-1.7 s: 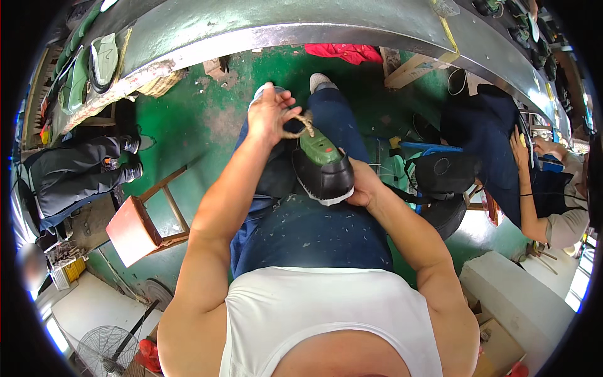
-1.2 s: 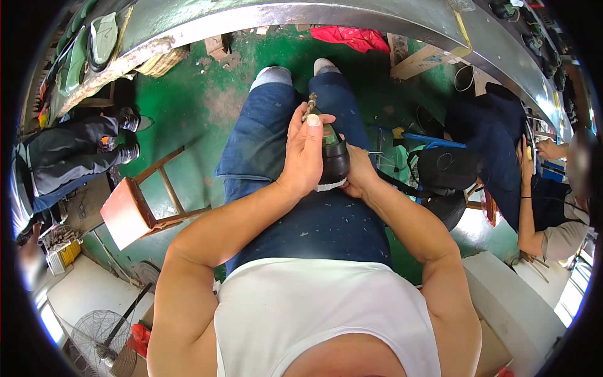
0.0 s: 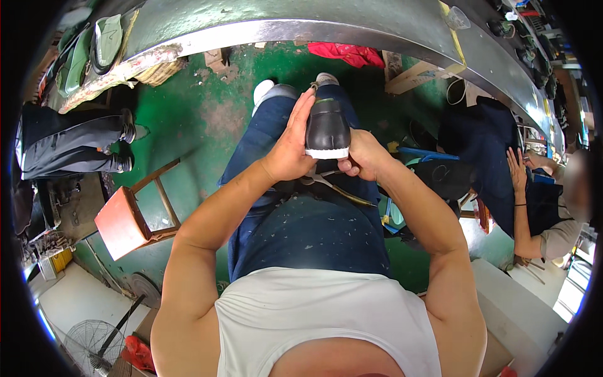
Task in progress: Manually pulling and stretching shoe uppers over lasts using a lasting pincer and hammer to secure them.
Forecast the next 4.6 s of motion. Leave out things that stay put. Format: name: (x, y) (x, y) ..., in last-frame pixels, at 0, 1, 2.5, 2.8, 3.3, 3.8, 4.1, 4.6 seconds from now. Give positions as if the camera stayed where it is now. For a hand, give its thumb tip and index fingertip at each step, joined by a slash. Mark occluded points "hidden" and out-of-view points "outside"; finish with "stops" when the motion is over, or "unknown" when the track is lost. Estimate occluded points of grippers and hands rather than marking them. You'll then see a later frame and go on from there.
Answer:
black and green laced shoe: (327, 125) (319, 108) (314, 145) stops
lasting pincers: (330, 184) (330, 184) (337, 158) (327, 162) (320, 168) (338, 141) (349, 131) (333, 129)
left hand: (322, 151)/(315, 95) (322, 139)/(314, 87) (297, 158)/(313, 131) (299, 168)/(292, 132) (289, 133)/(302, 135) (306, 142)/(307, 122) (310, 144)/(314, 119) (307, 158)/(305, 133)
right hand: (338, 128)/(335, 141) (324, 128)/(329, 84) (347, 180)/(350, 174) (346, 177)/(343, 154) (343, 183)/(343, 173) (353, 164)/(354, 145) (354, 154)/(356, 149) (341, 145)/(350, 146)

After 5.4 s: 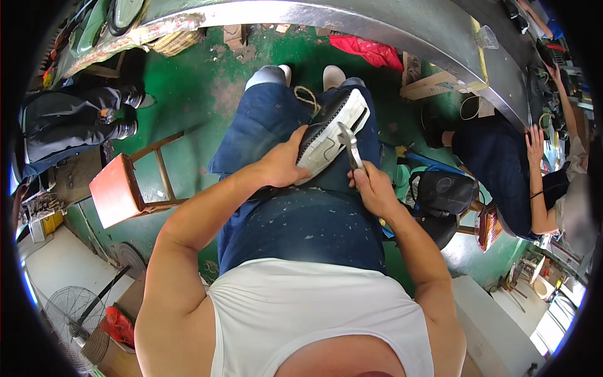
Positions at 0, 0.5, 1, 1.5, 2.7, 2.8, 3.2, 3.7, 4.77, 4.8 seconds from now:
lasting pincers: (353, 153) (375, 157) (358, 147) (366, 143) (349, 142) (351, 145) (374, 127) (366, 111) (347, 151) (348, 151)
left hand: (308, 172)/(304, 127) (356, 87)/(345, 79) (323, 116)/(321, 113) (337, 126)/(325, 130) (339, 103)/(337, 105) (343, 106)/(339, 108) (346, 112)/(329, 110) (349, 113)/(337, 112) (348, 114)/(345, 118) (349, 113)/(345, 117)
right hand: (356, 170)/(354, 170) (366, 177)/(365, 171) (358, 171)/(361, 170) (373, 169)/(376, 171) (344, 150)/(339, 159) (351, 150)/(342, 158) (380, 141)/(376, 147) (368, 124)/(372, 140) (352, 169)/(354, 163) (355, 170)/(357, 162)

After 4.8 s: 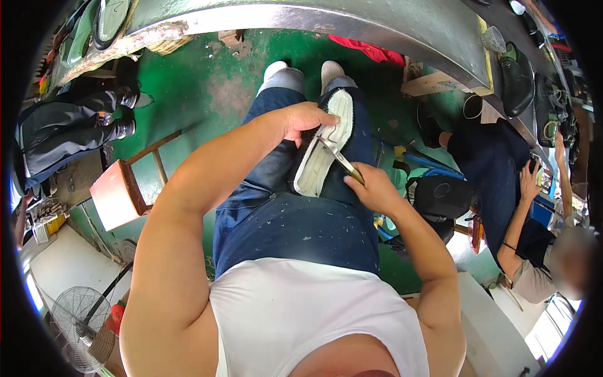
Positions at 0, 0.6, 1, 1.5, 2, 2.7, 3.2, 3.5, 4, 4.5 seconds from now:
black and green laced shoe: (322, 142) (319, 141) (328, 143) (334, 143) (329, 143) (329, 142) (331, 142) (329, 137) (336, 140) (334, 140)
lasting pincers: (341, 159) (338, 152) (349, 166) (364, 165) (355, 125) (353, 170) (346, 154) (340, 162) (349, 133) (346, 149)
left hand: (343, 120)/(339, 122) (330, 118)/(323, 115) (340, 126)/(332, 120) (338, 146)/(328, 109) (335, 150)/(317, 108) (311, 157)/(304, 137) (318, 150)/(309, 141) (323, 135)/(312, 116) (339, 144)/(317, 115) (331, 154)/(311, 117)
right hand: (348, 179)/(351, 170) (348, 172)/(353, 165) (352, 187)/(356, 185) (368, 187)/(371, 191) (359, 149)/(367, 150) (356, 193)/(363, 197) (353, 179)/(367, 177) (338, 178)/(345, 174) (358, 150)/(367, 153) (349, 166)/(361, 166)

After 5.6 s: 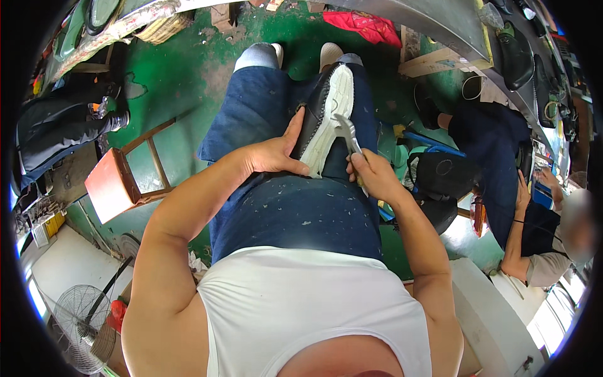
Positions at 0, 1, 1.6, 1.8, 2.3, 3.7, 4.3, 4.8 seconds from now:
black and green laced shoe: (325, 121) (278, 81) outside outside outside outside stops
lasting pincers: (351, 141) (489, 105) (384, 84) (416, 87) (411, 26) outside outside outside
left hand: (310, 172)/(300, 109) (286, 40)/(276, 36) outside unknown
right hand: (350, 158)/(351, 168) (481, 102)/(474, 106) (376, 106)/(375, 106) (402, 108)/(402, 102) (418, 44)/(426, 33) outside outside outside

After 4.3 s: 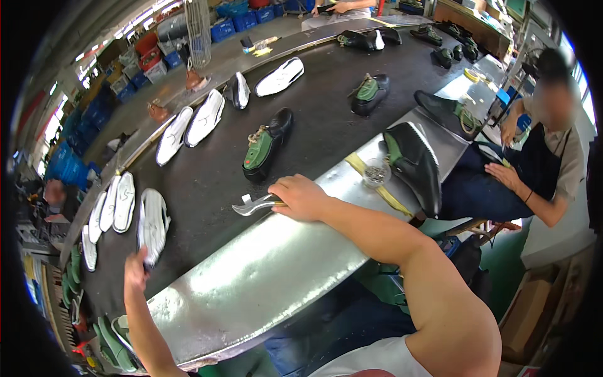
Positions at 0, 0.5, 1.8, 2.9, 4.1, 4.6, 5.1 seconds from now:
lasting pincers: (259, 204) (260, 206) (271, 229) hidden (294, 223) stops
black shoe with white insole: (153, 226) (168, 302) (191, 336) stops
black and green shoe with white insole: (413, 165) (413, 165) (413, 165) (293, 276) (223, 283) (235, 278) (214, 287)
left hand: (144, 248)/(144, 259) (183, 328)/(167, 318) (402, 215)/(367, 197) (251, 311)/(204, 217) (209, 312)/(182, 296) (249, 307)/(212, 291) (219, 317)/(224, 302)
right hand: (276, 209)/(274, 194) (281, 205)/(280, 199) (283, 230)/(280, 223) (306, 241)/(295, 214) (307, 234)/(311, 215) stops

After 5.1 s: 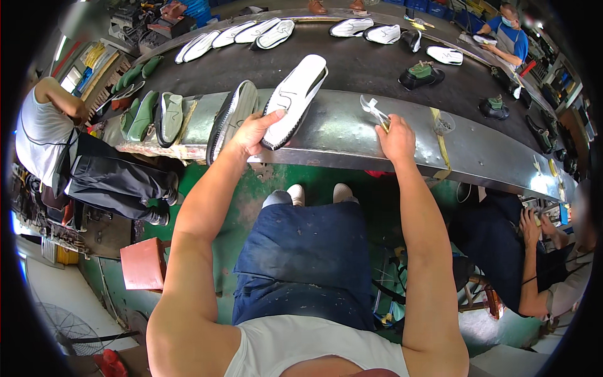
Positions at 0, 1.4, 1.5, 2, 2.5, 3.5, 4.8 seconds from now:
black and green shoe with white insole: (293, 101) (310, 77) (310, 77) (293, 100) (290, 122) (206, 94) (206, 94)
black shoe with white insole: (275, 34) (275, 34) (275, 34) (275, 34) (275, 34) (275, 34) (267, 102)
left hand: (282, 112)/(288, 117) (307, 46)/(293, 32) (306, 46)/(288, 32) (274, 86)/(269, 79) (273, 131)/(268, 125) (268, 53)/(255, 59) (253, 90)/(227, 49)

